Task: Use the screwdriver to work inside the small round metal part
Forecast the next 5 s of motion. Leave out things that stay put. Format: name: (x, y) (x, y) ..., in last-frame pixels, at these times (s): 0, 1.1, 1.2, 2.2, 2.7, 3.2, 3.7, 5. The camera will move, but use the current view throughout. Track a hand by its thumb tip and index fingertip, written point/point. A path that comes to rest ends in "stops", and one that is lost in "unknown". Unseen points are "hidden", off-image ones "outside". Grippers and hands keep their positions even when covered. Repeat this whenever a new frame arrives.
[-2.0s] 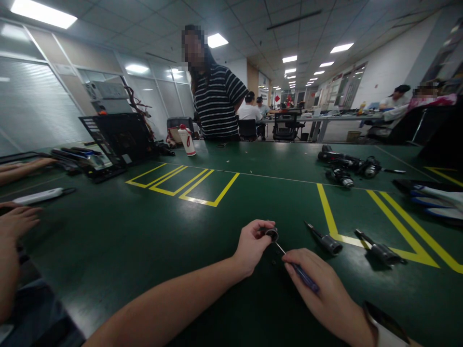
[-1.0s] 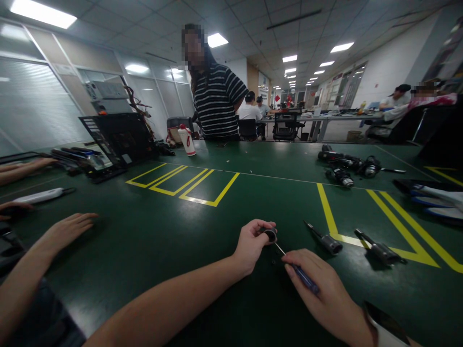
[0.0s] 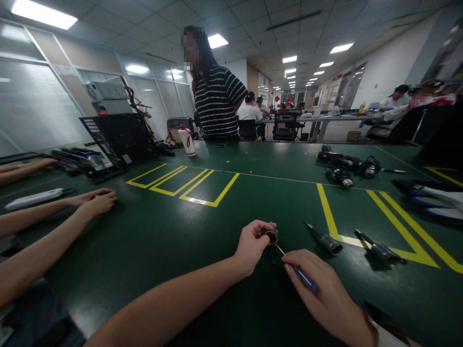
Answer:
purple-handled screwdriver: (298, 269) (307, 249) (306, 250) (306, 257) (300, 265) (304, 257) (309, 263) (300, 261)
right hand: (290, 270)/(280, 263) (297, 239)/(298, 254) (296, 241)/(298, 257) (294, 254)/(289, 257) (291, 265)/(285, 266) (298, 246)/(298, 262) (295, 252)/(301, 273) (290, 260)/(284, 260)

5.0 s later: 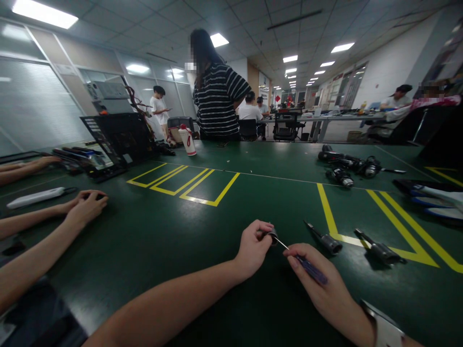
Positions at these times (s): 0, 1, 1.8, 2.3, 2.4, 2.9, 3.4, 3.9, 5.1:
purple-handled screwdriver: (300, 260) (309, 249) (304, 260) (303, 268) (301, 271) (310, 259) (309, 277) (313, 266) (310, 260)
round metal socket with shaft: (269, 236) (266, 228) (269, 233) (272, 242) (273, 243) (273, 247) stops
left hand: (272, 236)/(272, 233) (271, 239)/(273, 220) (282, 244)/(278, 229) (281, 252)/(279, 241) (281, 252)/(280, 243) (283, 252)/(279, 248) stops
right hand: (291, 259)/(284, 258) (305, 239)/(301, 250) (295, 258)/(288, 256) (294, 266)/(287, 264) (294, 270)/(286, 269) (301, 255)/(296, 266) (298, 273)/(294, 281) (301, 263)/(298, 274) (303, 254)/(301, 267)

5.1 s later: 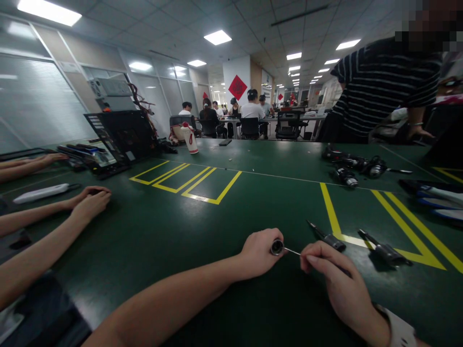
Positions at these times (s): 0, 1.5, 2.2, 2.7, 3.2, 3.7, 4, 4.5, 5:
right hand: (307, 254)/(304, 267) (308, 253)/(305, 263) (306, 253)/(303, 265) (301, 264)/(300, 277) (303, 258)/(301, 271) (306, 251)/(301, 262) (303, 259)/(301, 272) (304, 251)/(300, 260) (301, 258)/(300, 273)

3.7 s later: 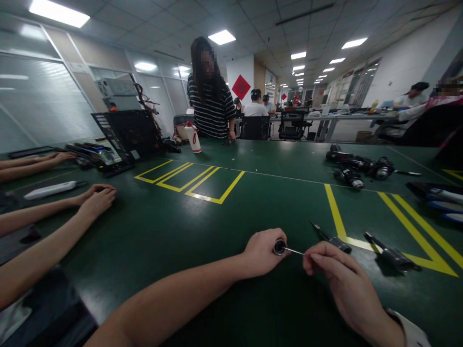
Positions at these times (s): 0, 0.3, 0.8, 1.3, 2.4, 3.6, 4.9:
purple-handled screwdriver: (317, 258) (320, 264) (315, 257) (317, 264) (310, 263) (309, 259) (305, 272)
right hand: (312, 253)/(307, 264) (308, 261)/(307, 274) (310, 253)/(306, 261) (306, 260)/(305, 275) (300, 263)/(293, 266) (304, 253)/(299, 261) (297, 276)/(291, 270)

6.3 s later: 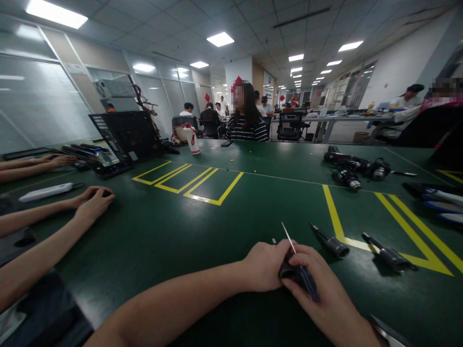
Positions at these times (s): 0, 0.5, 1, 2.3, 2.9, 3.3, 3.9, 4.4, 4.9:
purple-handled screwdriver: (300, 262) (296, 270) (349, 216) (353, 220) (352, 218) (343, 224) (318, 249) (310, 255) (314, 264)
round metal socket with shaft: (286, 267) (287, 266) (332, 213) (340, 222) (336, 221) stops
round metal socket with shaft: (332, 244) (332, 244) (332, 244) (313, 247) (270, 241) (276, 246) (264, 229) (267, 231) (267, 232)
left hand: (293, 280)/(296, 247) (295, 286)/(305, 242) (303, 280)/(308, 237) (319, 262)/(324, 247) (274, 257)/(281, 246) (276, 263)/(284, 260) (267, 236)/(264, 225) (266, 236)/(264, 221) (269, 237)/(268, 221)
right hand: (292, 279)/(287, 268) (298, 282)/(282, 272) (336, 224)/(337, 217) (340, 226)/(343, 219) (340, 224)/(341, 217) (333, 226)/(329, 216) (313, 237)/(311, 255) (303, 243)/(304, 265) (304, 252)/(307, 277)

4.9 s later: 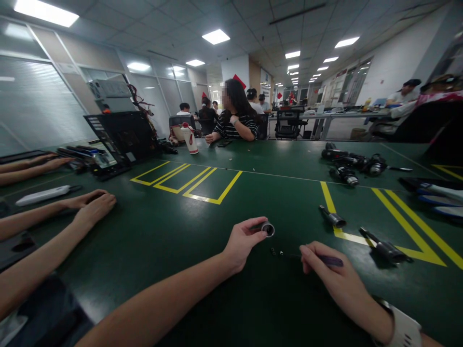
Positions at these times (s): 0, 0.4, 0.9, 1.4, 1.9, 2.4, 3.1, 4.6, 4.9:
purple-handled screwdriver: (313, 258) (306, 267) (300, 277) (296, 280) (294, 280) (293, 283) (308, 258) (286, 262) (293, 267)
round metal socket with shaft: (266, 229) (269, 232) (268, 235) (268, 236) (268, 236) (268, 236) (262, 230) (259, 226) (256, 226)
left hand: (268, 234)/(268, 219) (272, 241)/(270, 223) (272, 242)/(268, 228) (272, 244)/(270, 229) (272, 243)/(270, 229) (272, 243)/(270, 229) (266, 235)/(263, 223) (264, 232)/(261, 215) (262, 232)/(259, 216)
right hand: (302, 247)/(306, 271) (298, 268)/(292, 273) (291, 278)/(281, 277) (290, 278)/(280, 279) (288, 279)/(278, 279) (287, 280)/(279, 284) (300, 251)/(301, 272) (279, 262)/(275, 269) (281, 259)/(288, 276)

